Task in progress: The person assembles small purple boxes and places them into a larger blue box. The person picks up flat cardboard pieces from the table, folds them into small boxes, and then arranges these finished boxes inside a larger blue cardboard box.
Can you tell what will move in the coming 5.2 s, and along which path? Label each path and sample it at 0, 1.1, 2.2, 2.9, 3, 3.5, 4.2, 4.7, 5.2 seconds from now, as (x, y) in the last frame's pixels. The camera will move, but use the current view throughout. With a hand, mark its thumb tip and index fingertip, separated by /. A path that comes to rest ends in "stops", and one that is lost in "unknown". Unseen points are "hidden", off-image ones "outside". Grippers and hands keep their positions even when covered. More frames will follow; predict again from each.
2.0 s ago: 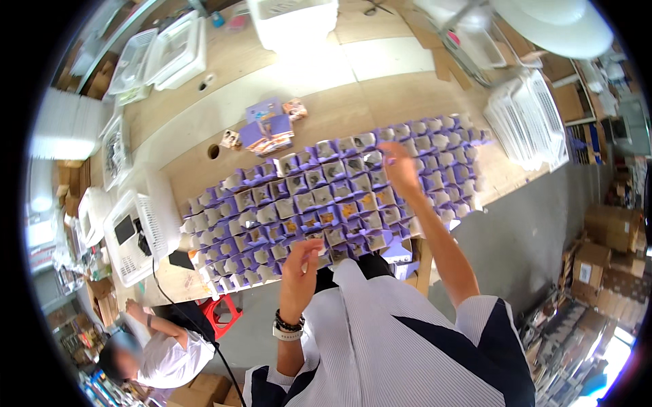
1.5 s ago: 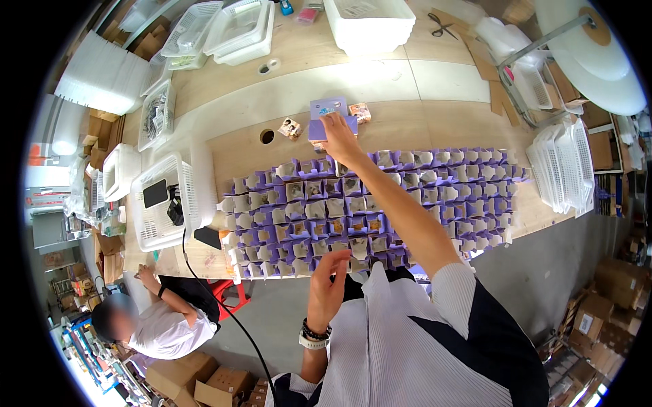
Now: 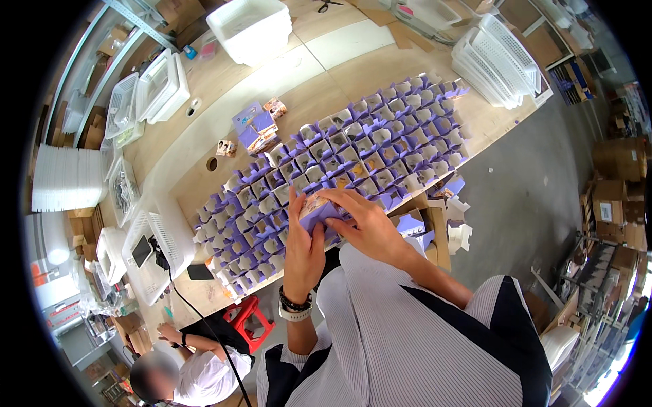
small purple printed box: (321, 213) (332, 220) (329, 201) (376, 193) (382, 192) (486, 138) (467, 136) (467, 130) (467, 130)
left hand: (317, 223)/(303, 195) (316, 216)/(311, 206) (315, 220)/(313, 187) (358, 206)/(357, 182) (368, 202)/(365, 177) (368, 211)/(367, 185) (348, 211)/(348, 190) (331, 217)/(326, 196) (305, 232)/(297, 211)
right hand: (332, 222)/(324, 192) (347, 205)/(342, 199) (347, 195)/(348, 186) (391, 188)/(394, 183) (397, 189)/(401, 185) (498, 141)/(497, 138) (482, 127)/(483, 121) (314, 125)/(304, 112) (275, 132)/(274, 111)

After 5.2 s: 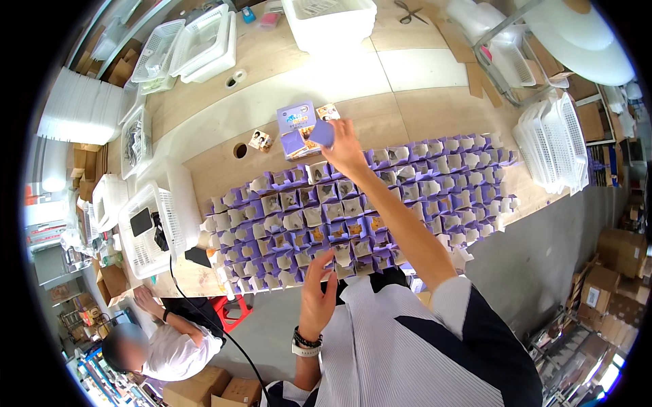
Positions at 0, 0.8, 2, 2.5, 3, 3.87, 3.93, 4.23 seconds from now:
small purple printed box: (321, 134) (385, 252) (376, 276) (383, 280) (366, 275) (496, 232) (498, 226) (519, 182)
left hand: (333, 275)/(332, 254) (372, 264)/(366, 231) (368, 276)/(364, 257) (363, 273)/(360, 272) (341, 282)/(348, 260) (393, 269)/(398, 245) (392, 262)/(398, 239) (398, 241)/(400, 221)
right hand: (324, 146)/(330, 122) (385, 266)/(394, 236) (400, 274)/(393, 264) (397, 283)/(402, 262) (385, 276)/(390, 267) (502, 238)/(500, 231) (513, 229)/(511, 223) (530, 187)/(529, 182)

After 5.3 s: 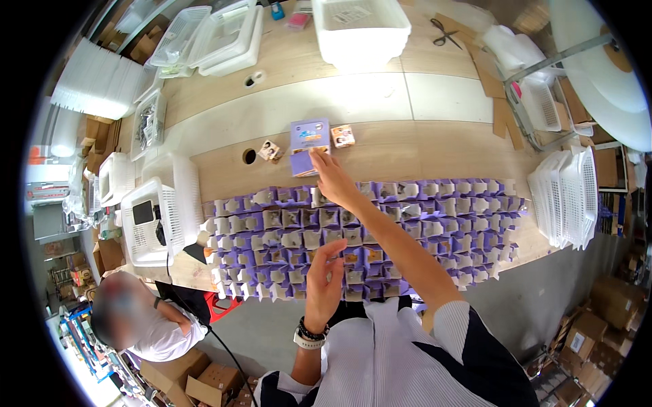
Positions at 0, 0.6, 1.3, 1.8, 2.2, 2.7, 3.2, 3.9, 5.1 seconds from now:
small purple printed box: (303, 163) (318, 250) (354, 294) (361, 307) (361, 314) (365, 306) (375, 309) (454, 280) hidden
left hand: (341, 261)/(343, 244) (319, 256)/(304, 225) (341, 287)/(345, 259) (349, 291)/(352, 268) (341, 286)/(343, 271) (363, 296)/(352, 276) (353, 304)/(361, 273) (408, 302)/(418, 275) (390, 287)/(396, 268)
right hand: (321, 178)/(314, 158) (326, 267)/(337, 230) (356, 298)/(369, 274) (382, 305)/(385, 290) (349, 313)/(375, 296) (367, 309)/(384, 291) (399, 294)/(402, 287) (465, 277)/(466, 275) (509, 164)/(509, 156)

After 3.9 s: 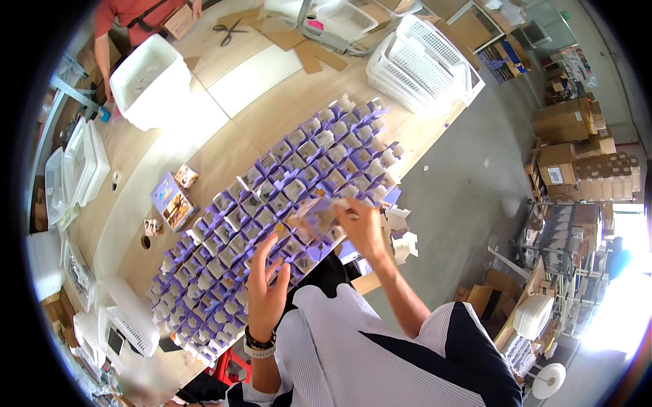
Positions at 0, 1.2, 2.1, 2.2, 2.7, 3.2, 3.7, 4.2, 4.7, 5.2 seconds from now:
small purple printed box: (186, 176) (186, 176) (188, 222) (191, 233) (210, 298) (216, 323) (208, 321) (212, 320) (222, 320) (215, 325)
left hand: (284, 265)/(274, 237) (277, 263)/(270, 244) (226, 297)/(207, 281) (222, 295)/(200, 279) (224, 313)/(199, 281) (196, 312)/(210, 290) (217, 325)/(194, 300) (219, 321)/(192, 302) (224, 321)/(204, 304) (225, 325)/(202, 312)
right hand: (338, 207)/(341, 204) (336, 87)/(332, 80) (206, 228)/(190, 203) (210, 240)/(192, 212) (240, 315)/(216, 287) (241, 335)/(204, 307) (225, 326)/(201, 291) (229, 321)/(209, 297) (235, 318)/(217, 296) (231, 331)/(209, 306)

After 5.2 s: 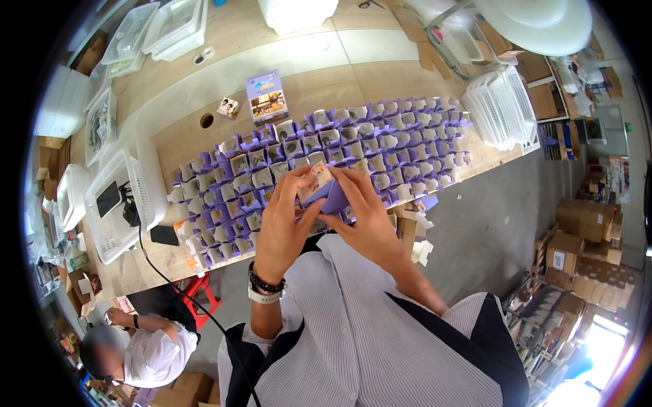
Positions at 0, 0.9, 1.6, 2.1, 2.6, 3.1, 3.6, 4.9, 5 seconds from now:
small purple printed box: (323, 189) (332, 206) (388, 177) (439, 160) (473, 158) (464, 150) hidden hidden hidden
small purple printed box: (228, 107) (228, 107) (228, 107) (228, 107) (228, 107) (228, 107) (228, 107) (292, 181) (314, 193)
left hand: (322, 200)/(311, 174) (308, 197)/(301, 186) (344, 197)/(346, 169) (396, 183)/(403, 161) (414, 193)/(418, 173) (393, 180)/(395, 162) (372, 184)/(373, 163) (278, 197)/(260, 170) (308, 199)/(297, 166)
right hand: (324, 209)/(334, 167) (334, 213)/(337, 184) (379, 183)/(378, 175) (413, 188)/(417, 172) (482, 164)/(480, 161) (473, 148)/(470, 147) (440, 119)/(440, 114) (300, 171)/(290, 159) (322, 191)/(315, 173)

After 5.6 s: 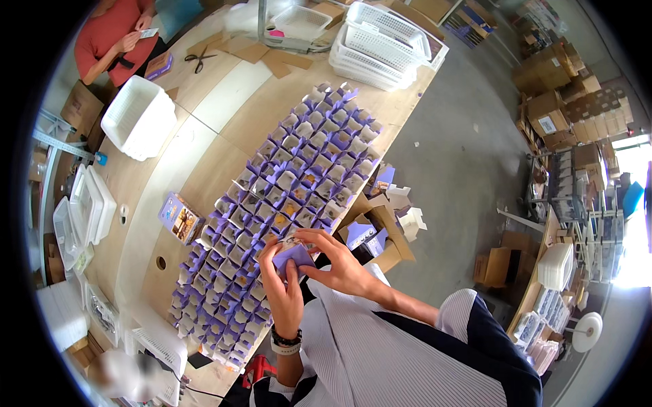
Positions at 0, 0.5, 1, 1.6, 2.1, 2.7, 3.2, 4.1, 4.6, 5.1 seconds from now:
small purple printed box: (292, 258) (306, 254) (294, 268) (288, 296) (281, 301) (283, 296) (280, 286) (377, 184) (380, 154) hidden
left hand: (288, 261)/(277, 241) (302, 262)/(286, 242) (293, 279)/(278, 255) (283, 306)/(270, 295) (274, 299)/(269, 294) (276, 314)/(268, 290) (267, 293)/(264, 287) (330, 266)/(320, 245) (296, 278)/(289, 263) (271, 287)/(264, 273)
right hand: (302, 270)/(296, 235) (313, 257)/(303, 236) (306, 269)/(296, 249) (300, 296)/(295, 280) (283, 292)/(287, 289) (290, 279)/(297, 276) (288, 288)/(287, 266) (391, 189)/(390, 182) (392, 147)/(388, 145) (291, 171)/(291, 152)

